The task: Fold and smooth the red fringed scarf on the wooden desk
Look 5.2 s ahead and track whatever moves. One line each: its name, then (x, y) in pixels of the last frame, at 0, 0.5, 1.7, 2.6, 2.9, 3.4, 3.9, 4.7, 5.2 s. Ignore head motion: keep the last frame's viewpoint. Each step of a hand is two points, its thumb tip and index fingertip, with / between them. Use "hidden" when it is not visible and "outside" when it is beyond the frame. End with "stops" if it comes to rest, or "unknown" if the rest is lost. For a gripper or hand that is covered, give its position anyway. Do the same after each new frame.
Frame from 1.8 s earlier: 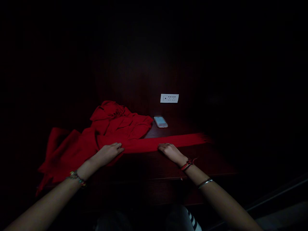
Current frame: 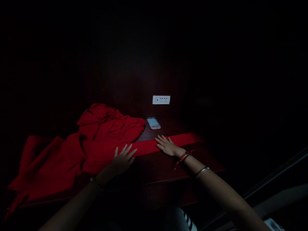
left hand: (133, 158)/(137, 150) (132, 159)/(135, 150) (94, 146)/(95, 143) (137, 154)/(137, 145) (123, 158)/(123, 150) (124, 157)/(131, 151) (121, 151)/(128, 148) (122, 154)/(123, 155) (122, 156)/(123, 156)
right hand: (158, 145)/(156, 139) (177, 139)/(176, 134) (147, 148)/(146, 140) (146, 148)/(146, 141) unknown

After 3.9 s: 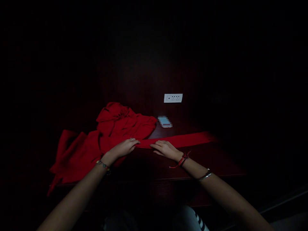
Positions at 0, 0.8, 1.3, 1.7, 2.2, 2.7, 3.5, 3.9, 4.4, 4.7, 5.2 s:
left hand: (135, 146)/(140, 144) (135, 149)/(136, 150) (136, 151)/(136, 150) (145, 150)/(148, 143) (143, 150)/(146, 144) (143, 150)/(145, 143) (142, 152)/(142, 145) (148, 142)/(149, 139) (160, 139)/(157, 140) (165, 139)/(162, 138) (164, 135)/(165, 137)
right hand: (154, 152)/(150, 146) (153, 147)/(152, 147) (153, 150)/(153, 150) (155, 146)/(154, 142) (150, 147)/(148, 140) (189, 139)/(188, 134) (162, 148)/(160, 140) (174, 144)/(171, 139) (175, 148)/(174, 149) (174, 147)/(173, 148) (174, 145)/(172, 142)

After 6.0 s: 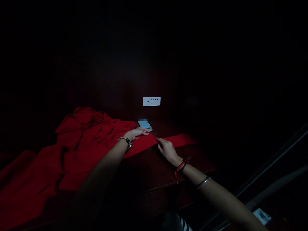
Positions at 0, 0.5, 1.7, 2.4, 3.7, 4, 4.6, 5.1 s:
red fringed scarf: (106, 151) (123, 145) (120, 154) (102, 159) stops
left hand: (150, 135)/(152, 132) (171, 122)/(174, 120) (162, 149)/(160, 139) (138, 161)/(141, 152) (134, 154)/(137, 156) (137, 157)/(137, 153) (131, 156)/(137, 156) (135, 153)/(140, 151)
right hand: (159, 144)/(156, 140) (179, 131)/(179, 128) (186, 144)/(181, 140) (158, 145)/(155, 140) (156, 152)/(153, 152) (158, 151)/(155, 152) (157, 154)/(155, 153) (156, 151)/(155, 150)

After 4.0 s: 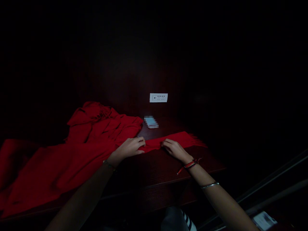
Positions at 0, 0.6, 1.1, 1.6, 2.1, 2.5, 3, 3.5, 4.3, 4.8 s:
left hand: (144, 152)/(144, 147) (138, 151)/(143, 151) (141, 147)/(146, 146) (146, 150)/(147, 150) (146, 152)/(148, 151) (147, 154)/(148, 150) (148, 158)/(151, 148) (145, 152)/(150, 147) (143, 151)/(146, 148) (140, 149)/(143, 150)
right hand: (164, 147)/(161, 148) (163, 150)/(161, 149) (162, 147)/(161, 146) (162, 147)/(161, 148) (163, 149)/(161, 148) (162, 151)/(161, 151) (163, 150)/(161, 150) (164, 148)/(159, 146) (158, 152)/(156, 152) (159, 149)/(156, 147)

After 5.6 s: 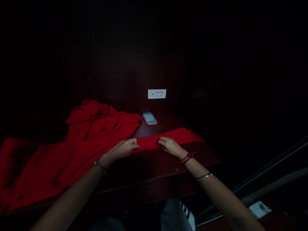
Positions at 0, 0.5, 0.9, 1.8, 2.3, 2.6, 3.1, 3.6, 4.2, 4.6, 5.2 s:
red fringed scarf: (107, 148) (106, 148) (108, 148) (108, 149) (106, 150) (107, 150) (108, 150) (107, 150) (108, 150) (106, 154) (106, 153)
left hand: (132, 148)/(139, 149) (131, 152)/(141, 148) (146, 151)/(151, 146) (144, 150)/(146, 143) (138, 146)/(144, 145) (135, 144)/(137, 144) (141, 146)/(146, 145) (136, 141)/(139, 141) (144, 149)/(146, 143) (116, 150)/(121, 142) (93, 151)/(102, 148)
right hand: (159, 145)/(158, 145) (160, 147)/(156, 147) (160, 147)/(156, 147) (154, 147)/(150, 139) unknown

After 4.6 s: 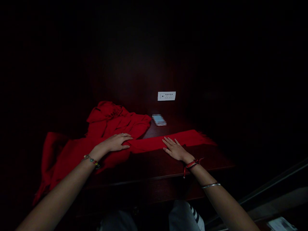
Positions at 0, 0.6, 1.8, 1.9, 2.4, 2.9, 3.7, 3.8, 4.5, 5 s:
left hand: (129, 147)/(133, 140) (109, 147)/(117, 144) (142, 152)/(145, 147) (148, 154)/(151, 145) (145, 157)/(148, 150) (149, 148)/(152, 141) (146, 147)/(146, 140) (144, 148)/(144, 140) stops
right hand: (163, 149)/(163, 140) (167, 149)/(166, 140) (166, 153)/(163, 142) (165, 155)/(160, 145) (162, 154)/(156, 148) (159, 153)/(155, 146) (162, 146)/(161, 138) (153, 149)/(152, 140) (154, 147)/(154, 139) (173, 142)/(172, 136)

